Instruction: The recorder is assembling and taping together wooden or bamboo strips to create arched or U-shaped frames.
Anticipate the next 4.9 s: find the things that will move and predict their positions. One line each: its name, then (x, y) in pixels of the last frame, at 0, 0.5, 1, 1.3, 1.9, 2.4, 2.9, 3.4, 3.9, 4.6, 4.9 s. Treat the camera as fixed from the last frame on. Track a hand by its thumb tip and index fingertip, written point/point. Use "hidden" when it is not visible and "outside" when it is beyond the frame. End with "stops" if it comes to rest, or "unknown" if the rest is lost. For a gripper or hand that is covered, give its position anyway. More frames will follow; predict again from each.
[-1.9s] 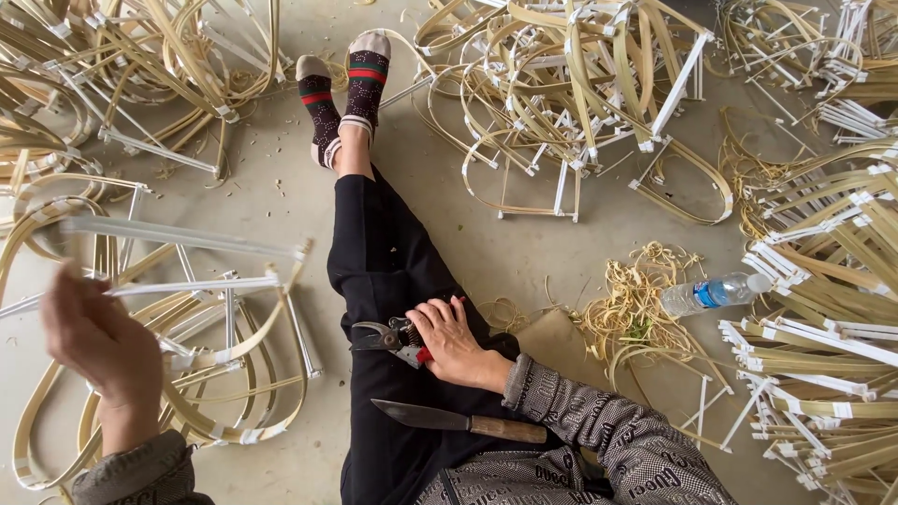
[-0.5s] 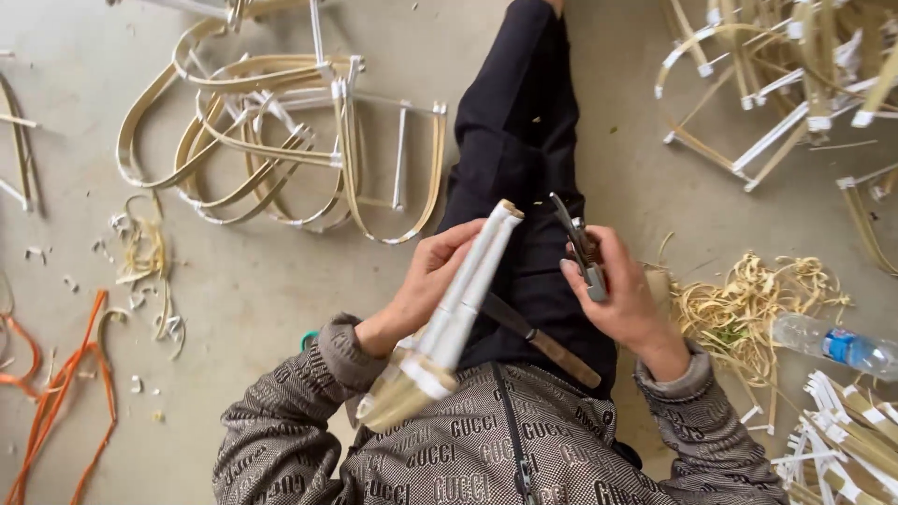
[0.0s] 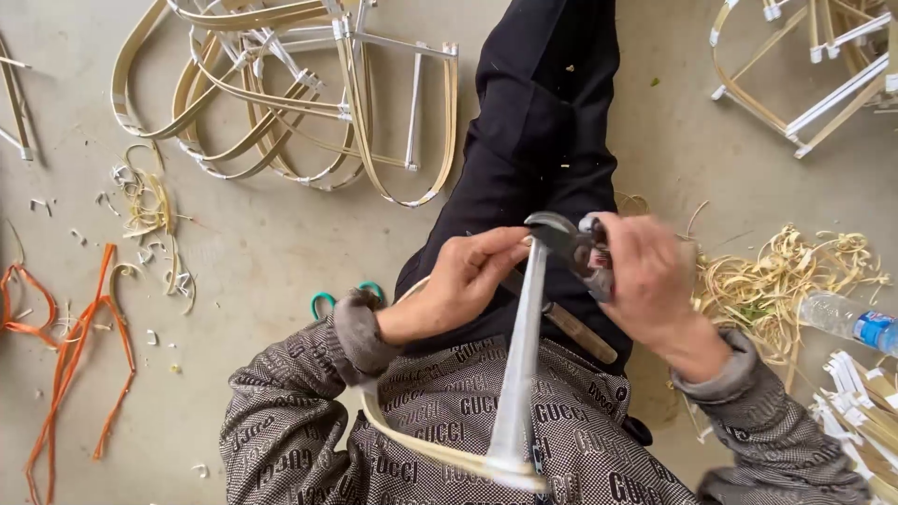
red-handled pruning shears: (578, 250) (739, 210) (589, 258) (564, 274) (547, 261) (615, 180) (550, 203) (586, 225) (581, 253) (539, 225) (539, 225)
U-shaped taped bamboo frame: (477, 372) (475, 360) (464, 352) (448, 356) (463, 353) (454, 149) (507, 260) (467, 322) (480, 371) (536, 167) (564, 186)
left hand: (517, 250)/(533, 235) (511, 244)/(524, 235) (511, 250)/(533, 218) (513, 267)/(537, 243) (507, 260)/(532, 240) (394, 174)/(387, 99) (513, 208)/(540, 161) (512, 216)/(532, 198) (512, 246)/(531, 225) (410, 134)/(416, 93) (479, 202)/(475, 115)
right hand: (612, 239)/(624, 218) (650, 219)/(668, 202) (589, 277)/(595, 217) (561, 299)/(566, 229) (549, 264)/(556, 239) (583, 206)/(570, 187) (515, 218)/(513, 200) (557, 251)/(569, 217) (587, 252)/(591, 212) (630, 209)/(604, 187) (618, 213)/(608, 187)

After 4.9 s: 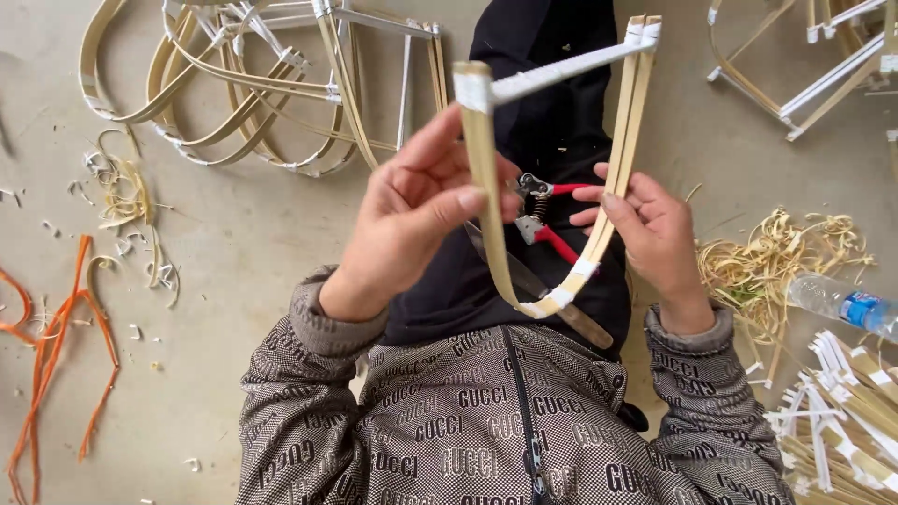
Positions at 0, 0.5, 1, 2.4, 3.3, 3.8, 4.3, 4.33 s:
U-shaped taped bamboo frame: (554, 168) (581, 180) (583, 201) (620, 233) (585, 257) hidden hidden hidden
U-shaped taped bamboo frame: (389, 87) (389, 87) (389, 87) (389, 87) (389, 87) (389, 87) (424, 97) (438, 96)
left hand: (467, 191)/(461, 95) (531, 245)/(538, 138) (566, 278)/(590, 167) (464, 188)/(471, 146) (472, 212)/(466, 159) (358, 148)/(334, 123) (371, 165)/(390, 137) (378, 181)/(400, 156)
right hand: (609, 194)/(599, 166) (601, 203)/(585, 174) (574, 192)/(563, 181) (687, 192)/(622, 170) (653, 178)/(626, 165) (742, 133)/(712, 135) (559, 181)/(548, 159) (557, 177)/(546, 152)

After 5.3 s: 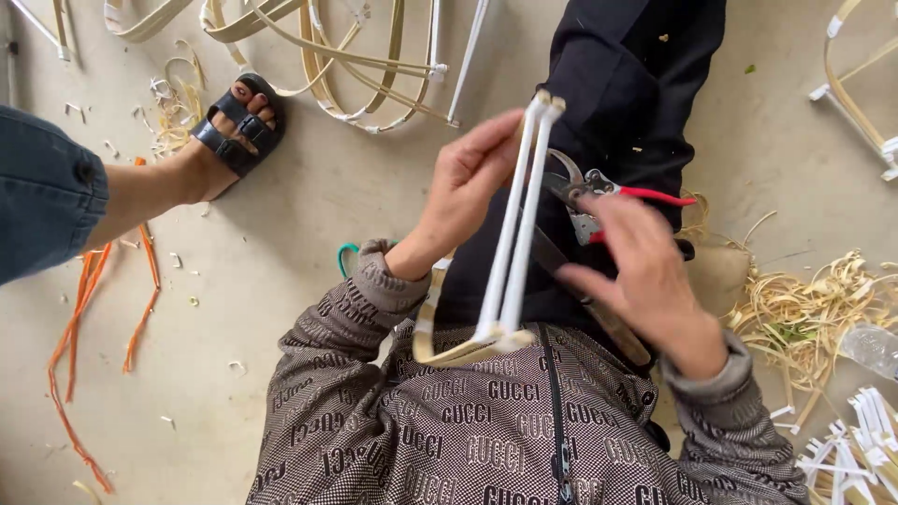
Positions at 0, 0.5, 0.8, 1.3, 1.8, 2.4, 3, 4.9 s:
red-handled pruning shears: (592, 201) (677, 201) (617, 247) (687, 203) (672, 227) (691, 250) (609, 276) (596, 173)
U-shaped taped bamboo frame: (484, 252) (473, 322) (493, 352) (564, 233) (509, 332) (509, 352) (502, 360) hidden
left hand: (515, 143)/(531, 111) (537, 219)/(564, 200) (557, 231)/(583, 216) (493, 231)/(517, 154) (599, 236)/(626, 222) (568, 234)/(593, 222) (560, 256)/(588, 240) (401, 66)/(414, 38)
right hand: (564, 280)/(585, 213) (658, 216)/(690, 182) (639, 250)/(650, 209) (629, 234)/(636, 193) (626, 265)/(651, 211) (669, 257)/(710, 203) (608, 292)/(624, 223) unknown

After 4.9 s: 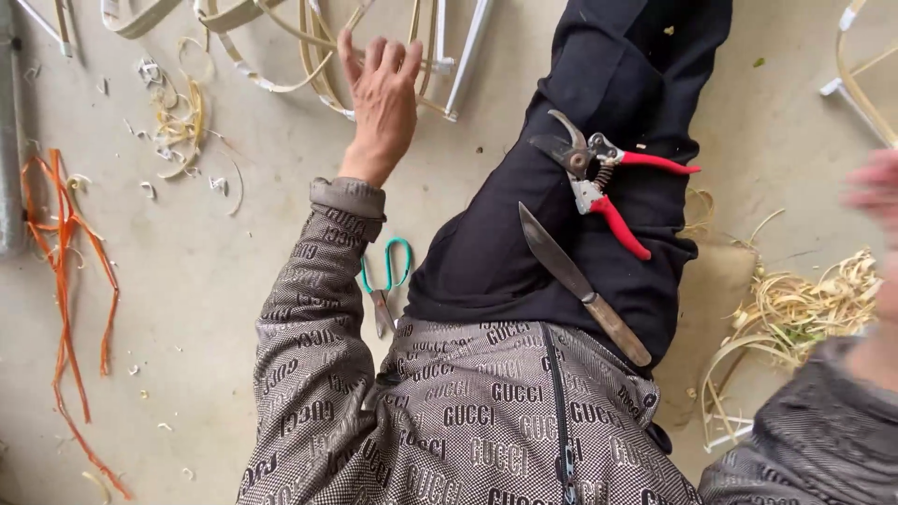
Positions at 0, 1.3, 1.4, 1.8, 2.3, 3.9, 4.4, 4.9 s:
red-handled pruning shears: (596, 174) (820, 268) (623, 248) (697, 222) (665, 236) (600, 203) (599, 196) (705, 199)
U-shaped taped bamboo frame: (368, 35) (508, 366) (519, 375) (582, 229) (542, 362) hidden hidden hidden
U-shaped taped bamboo frame: (428, 84) (428, 84) (428, 84) (428, 84) (428, 84) (428, 84) (401, 45) (470, 266)
left hand: (400, 68)/(412, 39) (556, 240)/(585, 217) (550, 242)/(584, 215) (477, 186)/(503, 109) (601, 244)/(628, 227) (407, 86)/(399, 46) (463, 94)/(480, 48) (504, 144)/(524, 112)

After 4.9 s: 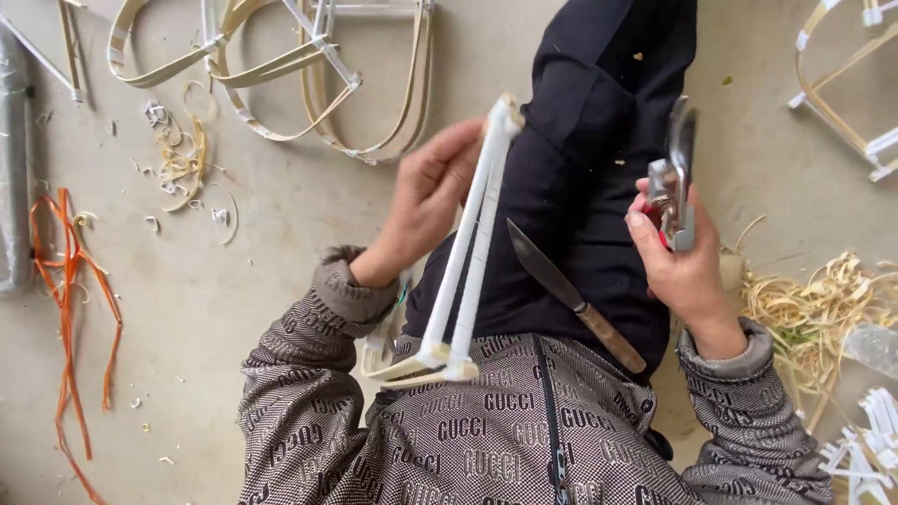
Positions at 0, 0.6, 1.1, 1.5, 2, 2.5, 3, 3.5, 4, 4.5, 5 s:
red-handled pruning shears: (673, 194) (668, 212) (601, 183) (601, 183) (601, 183) (597, 186) (587, 274) (599, 284) (674, 220) (636, 205) (649, 247)
U-shaped taped bamboo frame: (449, 267) (496, 298) (481, 370) (462, 397) (456, 396) (477, 359) (481, 357) (491, 377) (509, 216) (569, 295) (506, 348)
left hand: (477, 154)/(493, 124) (531, 208)/(558, 192) (546, 276)/(568, 273) (537, 325)/(542, 323) (539, 332)/(544, 327) (522, 263)/(547, 240) (540, 261)/(563, 239) (556, 284)/(581, 268) (415, 152)/(419, 107) (510, 366)/(567, 336) (562, 244)/(591, 221)
right hand: (635, 216)/(648, 189) (639, 229)/(664, 194) (592, 261)/(582, 242) (567, 333)/(563, 338) (557, 329)/(569, 346) (579, 215)/(612, 151) (596, 301)/(597, 233) (585, 295)/(598, 252) (636, 235)/(625, 216) (572, 229)/(577, 206) (606, 262)/(632, 219)

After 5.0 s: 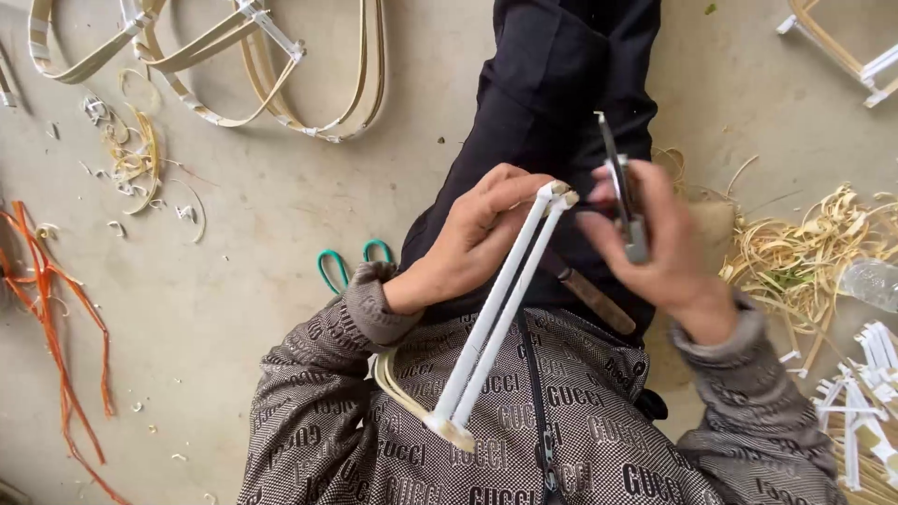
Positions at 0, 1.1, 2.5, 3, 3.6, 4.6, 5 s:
red-handled pruning shears: (624, 203) (575, 174) (594, 166) stops
U-shaped taped bamboo frame: (470, 330) (373, 203) (670, 204) (455, 34) hidden hidden hidden
U-shaped taped bamboo frame: hidden hidden outside outside outside (400, 159) (364, 151)
left hand: (530, 209)/(557, 182) (389, 121)/(403, 117) (582, 342)/(622, 329) (387, 125)/(392, 104) (329, 93)/(282, 18) unknown
right hand: (581, 224)/(606, 175) (546, 220)/(592, 123) (552, 159)/(559, 148) (526, 189)/(530, 185) outside (474, 175)/(453, 96) (458, 241)/(459, 216)

